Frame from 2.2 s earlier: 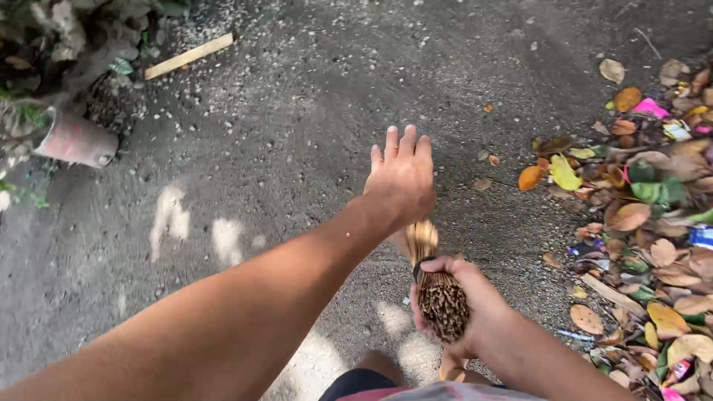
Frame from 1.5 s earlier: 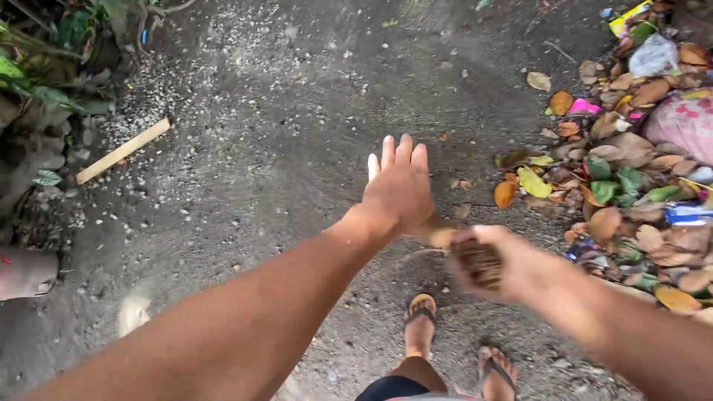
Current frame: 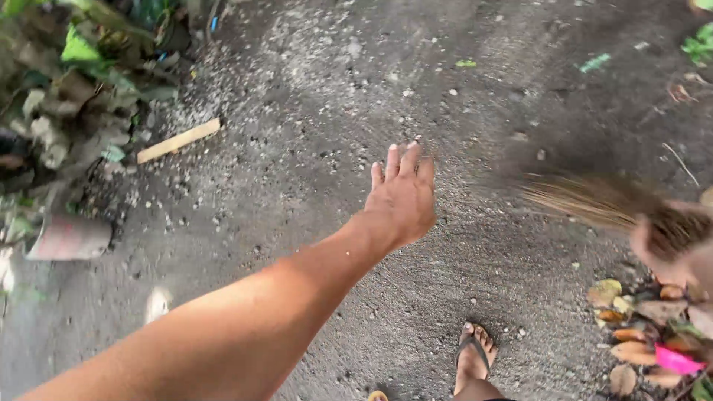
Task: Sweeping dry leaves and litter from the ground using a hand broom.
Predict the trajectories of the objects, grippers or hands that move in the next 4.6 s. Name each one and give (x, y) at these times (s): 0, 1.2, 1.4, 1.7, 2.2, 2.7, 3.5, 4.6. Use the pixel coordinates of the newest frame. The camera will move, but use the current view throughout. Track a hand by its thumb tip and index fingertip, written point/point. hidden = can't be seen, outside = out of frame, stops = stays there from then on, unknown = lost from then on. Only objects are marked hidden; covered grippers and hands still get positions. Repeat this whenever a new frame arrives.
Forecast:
stick hand broom with black band: (618, 206) (299, 72) (299, 89) (347, 32) (367, 49) (496, 72) (645, 53) (626, 156)
left hand: (415, 206)/(422, 157) (269, 86)/(256, 54) (254, 83)/(243, 54) (265, 72)/(258, 44) (314, 66)/(306, 32) (424, 49)/(425, 1) (507, 69)/(511, 17) (435, 57)/outside
right hand: (653, 216)/(632, 224) (303, 77)/(307, 84) (299, 79)/(299, 84) (331, 41)/(333, 50) (351, 56)/(353, 64) (456, 77)/(450, 83) (663, 66)/(653, 71) (612, 136)/(588, 153)

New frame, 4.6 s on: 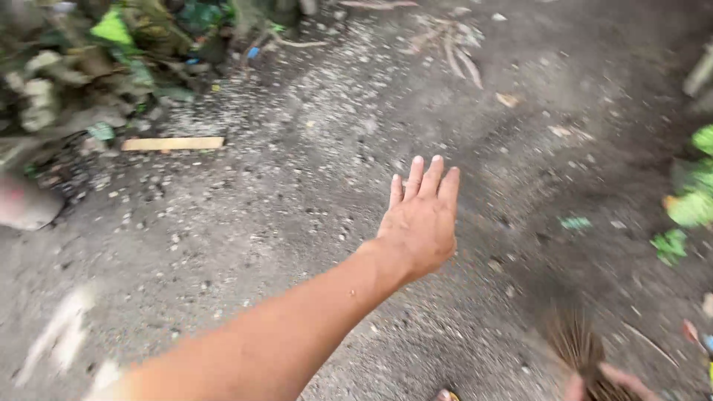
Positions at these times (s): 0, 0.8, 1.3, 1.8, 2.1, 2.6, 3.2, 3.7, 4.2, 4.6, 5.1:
stick hand broom with black band: (582, 356) (41, 302) outside outside outside outside outside hidden hidden hidden hidden
left hand: (437, 226)/(446, 168) outside outside outside outside outside unknown
right hand: (574, 331)/(549, 337) (70, 290)/(87, 310) outside outside outside outside outside unknown

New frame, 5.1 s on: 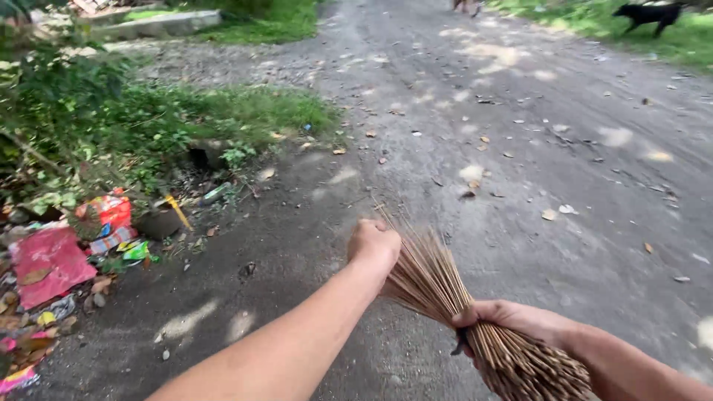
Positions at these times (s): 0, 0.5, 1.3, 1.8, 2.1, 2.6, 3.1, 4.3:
stick hand broom with black band: (462, 312) (367, 173) (401, 155) (336, 119) (374, 113) (334, 89) (374, 77) (326, 61)
left hand: (389, 241)/(381, 230) (327, 164)/(316, 161) (325, 127)/(319, 129) (328, 96)/(323, 95) (322, 91)/(318, 91) (335, 70)/(332, 70) (339, 61)/(337, 61) (310, 52)/(309, 54)
right hand: (455, 320)/(458, 336) (365, 166)/(366, 169) (407, 140)/(403, 144) (334, 114)/(332, 114) (371, 112)/(366, 112) (333, 85)/(332, 86) (368, 79)/(367, 81) (324, 63)/(325, 64)

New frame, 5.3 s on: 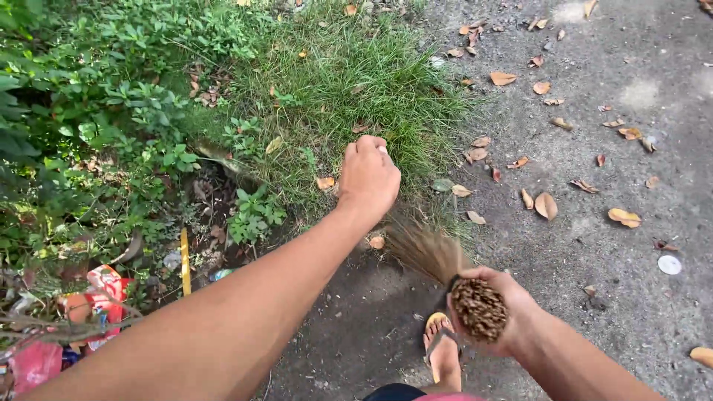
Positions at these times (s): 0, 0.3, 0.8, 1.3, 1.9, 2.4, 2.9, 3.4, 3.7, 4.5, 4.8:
stick hand broom with black band: (455, 278) (426, 250) (705, 312) outside outside outside outside outside outside outside hidden
left hand: (382, 152)/(378, 144) (384, 129)/(380, 123) (484, 133)/(480, 128) outside outside outside outside outside outside unknown
right hand: (463, 275)/(453, 285) (415, 253)/(410, 269) (652, 279)/(631, 275) outside outside outside outside outside outside outside unknown

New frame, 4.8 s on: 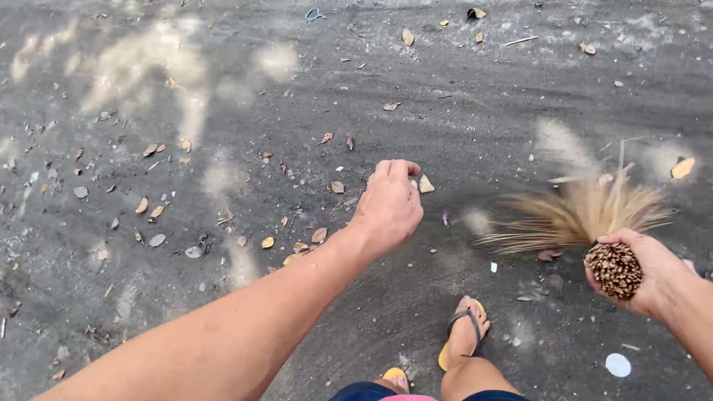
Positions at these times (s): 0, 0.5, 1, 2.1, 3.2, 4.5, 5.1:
stick hand broom with black band: (596, 232) (412, 235) (551, 85) outside outside outside outside
left hand: (411, 184)/(412, 167) (443, 115)/(440, 103) (453, 37)/(453, 24) outside outside outside outside
right hand: (588, 240)/(584, 248) (418, 223)/(421, 233) (516, 116)/(517, 126) outside outside outside outside

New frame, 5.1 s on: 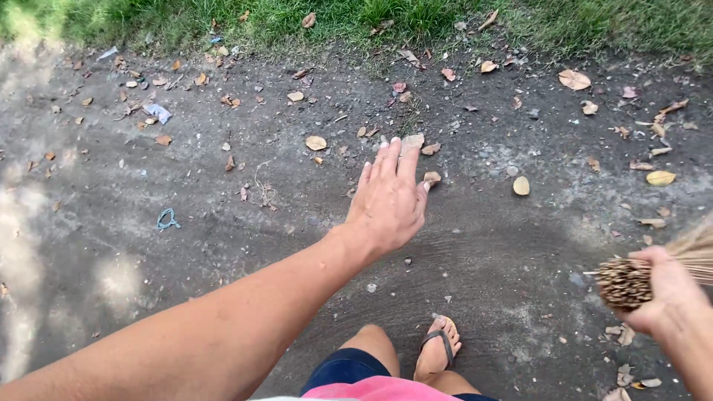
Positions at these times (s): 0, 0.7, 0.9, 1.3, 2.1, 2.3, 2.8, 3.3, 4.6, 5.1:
stick hand broom with black band: (663, 270) (509, 130) (522, 81) (395, 91) (465, 23) outside (642, 11) outside outside outside
left hand: (421, 187)/(410, 145) (397, 34)/(394, 4) outside outside outside outside outside outside outside outside
right hand: (623, 253)/(615, 257) (516, 141)/(508, 148) (494, 102)/(489, 112) (395, 69)/(391, 76) (450, 4)/(446, 12) outside (673, 13)/(653, 22) outside outside outside

